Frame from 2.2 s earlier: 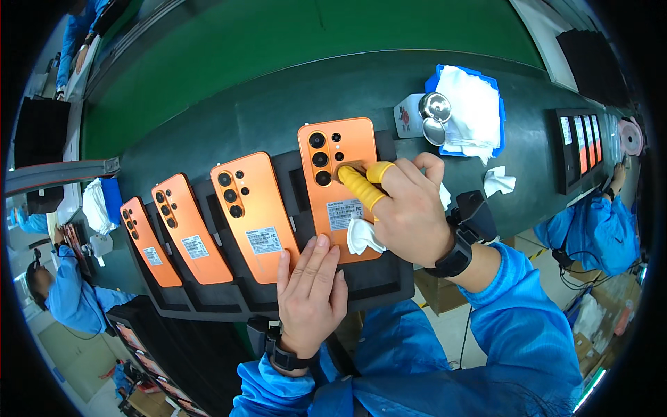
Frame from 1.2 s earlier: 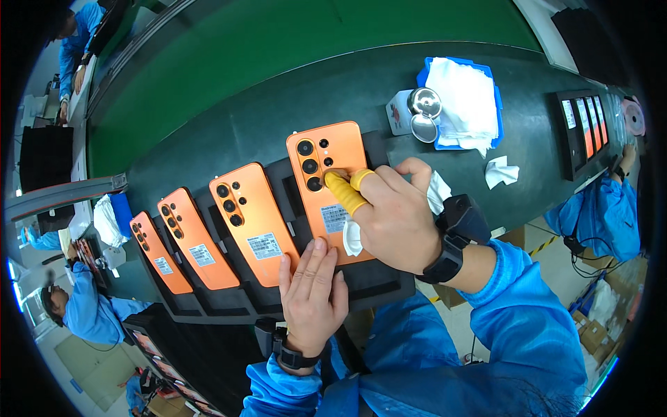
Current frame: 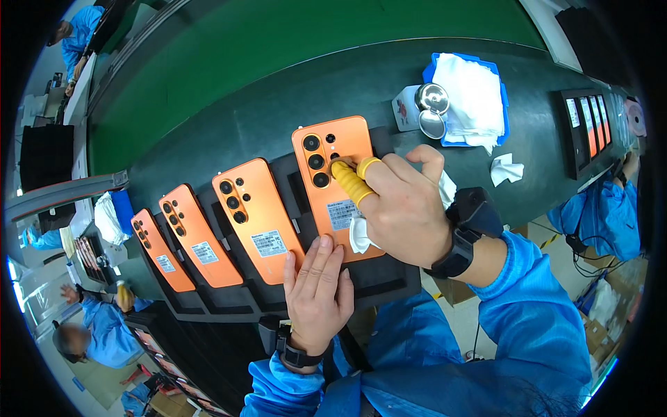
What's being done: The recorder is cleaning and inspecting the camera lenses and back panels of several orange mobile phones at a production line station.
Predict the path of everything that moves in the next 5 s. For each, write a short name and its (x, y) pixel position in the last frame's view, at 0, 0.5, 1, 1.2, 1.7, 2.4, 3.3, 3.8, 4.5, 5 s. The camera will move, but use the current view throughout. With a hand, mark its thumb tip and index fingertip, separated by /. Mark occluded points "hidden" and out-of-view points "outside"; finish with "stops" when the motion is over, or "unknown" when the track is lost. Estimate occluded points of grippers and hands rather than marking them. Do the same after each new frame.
small brown cleaning pad: (345, 164) (336, 151) (344, 160) (338, 146) (337, 152) (345, 166) (340, 156) (349, 162) (349, 162) (343, 165)
right hand: (365, 200)/(352, 182) (356, 196)/(345, 175) (352, 206)/(356, 201) (352, 196)/(353, 191) (356, 194)/(354, 189) (366, 201)/(345, 173) (366, 190)/(340, 163) (370, 194)/(346, 168) (370, 198)/(354, 176) (364, 200)/(358, 191)

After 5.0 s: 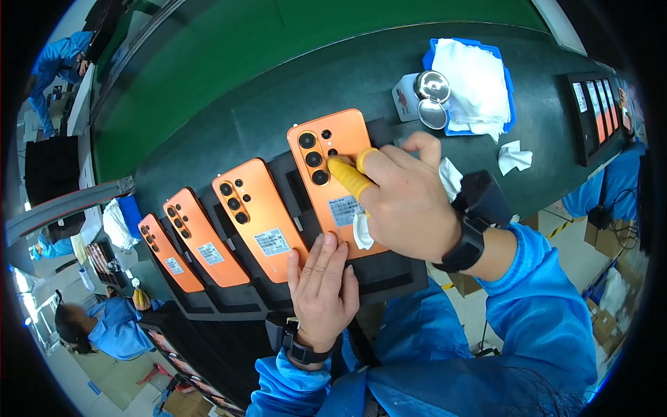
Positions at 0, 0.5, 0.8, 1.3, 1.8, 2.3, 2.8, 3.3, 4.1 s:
small brown cleaning pad: (344, 161) (344, 165) (336, 151) (335, 147) (430, 147) hidden hidden hidden hidden
right hand: (367, 195)/(361, 186) (368, 207)/(354, 188) (359, 195)/(351, 180) (363, 190)/(353, 176) (452, 184)/(436, 163) (465, 193)/(448, 169) (451, 233)/(424, 191) (317, 284)/(289, 267) (417, 254)/(419, 246)

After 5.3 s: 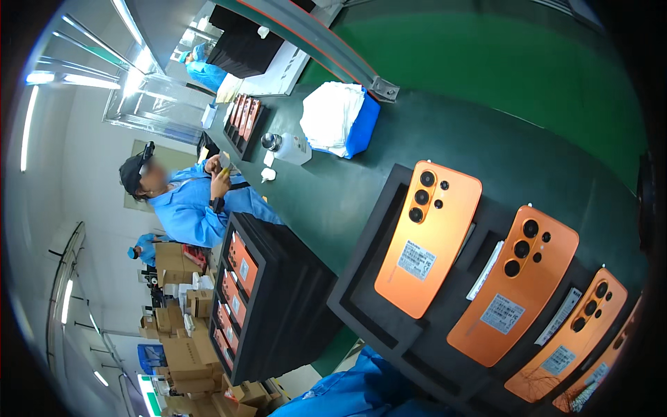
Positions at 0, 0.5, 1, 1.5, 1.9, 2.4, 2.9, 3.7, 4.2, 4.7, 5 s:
right hand: (510, 350)/(516, 346) (508, 343)/(514, 339) (502, 340)/(509, 334) (492, 326)/(500, 317) (495, 367)/(508, 351) unknown

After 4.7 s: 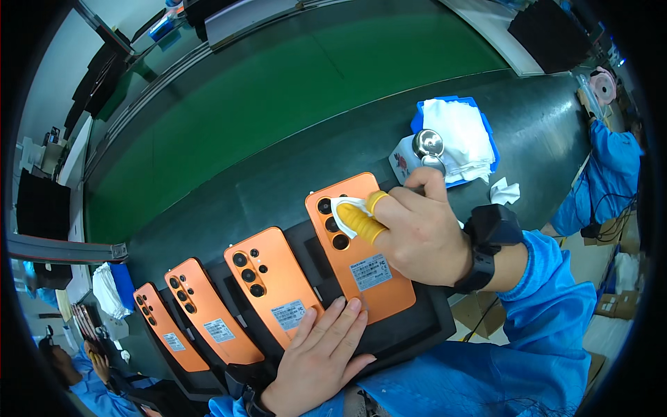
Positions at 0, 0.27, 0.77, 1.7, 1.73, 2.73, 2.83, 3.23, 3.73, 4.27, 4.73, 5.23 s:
folded white wipe: (347, 214) (378, 212) (379, 218) (431, 151) (430, 151) (368, 222) (357, 223) (362, 223) (357, 224) (349, 217) (354, 226) (369, 269)
right hand: (380, 237)/(383, 234) (400, 234)/(391, 222) (402, 233)/(398, 224) (450, 179)/(448, 171) (450, 179)/(448, 171) (396, 244)/(379, 223) (382, 247)/(372, 229) (393, 238)/(372, 223) (391, 236)/(361, 218) (378, 250)/(379, 245) (377, 255)/(376, 244) (391, 293)/(384, 280)

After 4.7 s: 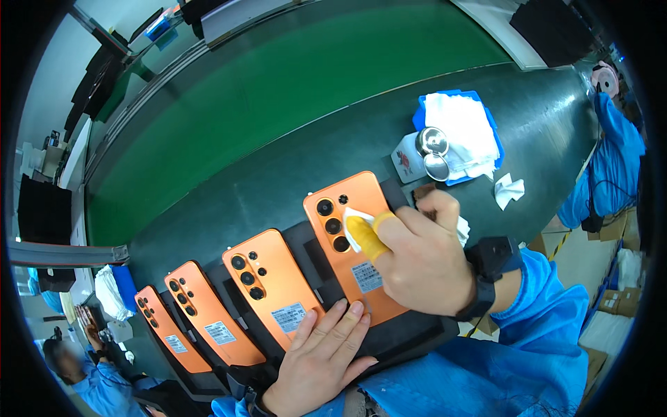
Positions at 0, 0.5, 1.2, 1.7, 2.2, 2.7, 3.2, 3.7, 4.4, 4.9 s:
small brown cleaning pad: (423, 193) (423, 193) (429, 209) (437, 146) (363, 207) (361, 213) (371, 217) (365, 213) (382, 207) (371, 216)
folded white wipe: (356, 226) (372, 270) (376, 285) stops
right hand: (380, 256)/(379, 244) (394, 295)/(387, 281) (441, 223)/(428, 214) (461, 168)/(448, 161) (386, 243)/(377, 228) (382, 255)/(388, 255) (385, 256)/(371, 235) (385, 253)/(376, 238) (391, 233)/(381, 220) (384, 258)/(391, 260)

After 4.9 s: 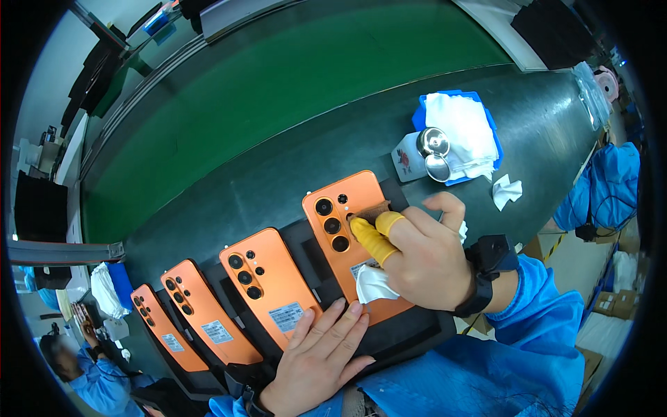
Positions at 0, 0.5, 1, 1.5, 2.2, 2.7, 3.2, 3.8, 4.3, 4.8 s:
small brown cleaning pad: (369, 215) (356, 208) (373, 204) (380, 216) (369, 223) (357, 214) (366, 209) (365, 198) (374, 213) (365, 213)
right hand: (382, 257)/(388, 259) (369, 249)/(373, 252) (383, 248)/(383, 242) (392, 257)/(395, 256) (383, 257)/(376, 246) (375, 256)/(381, 256) (386, 252)/(394, 255) (380, 233)/(367, 216) (385, 253)/(379, 237) (377, 252)/(370, 236)

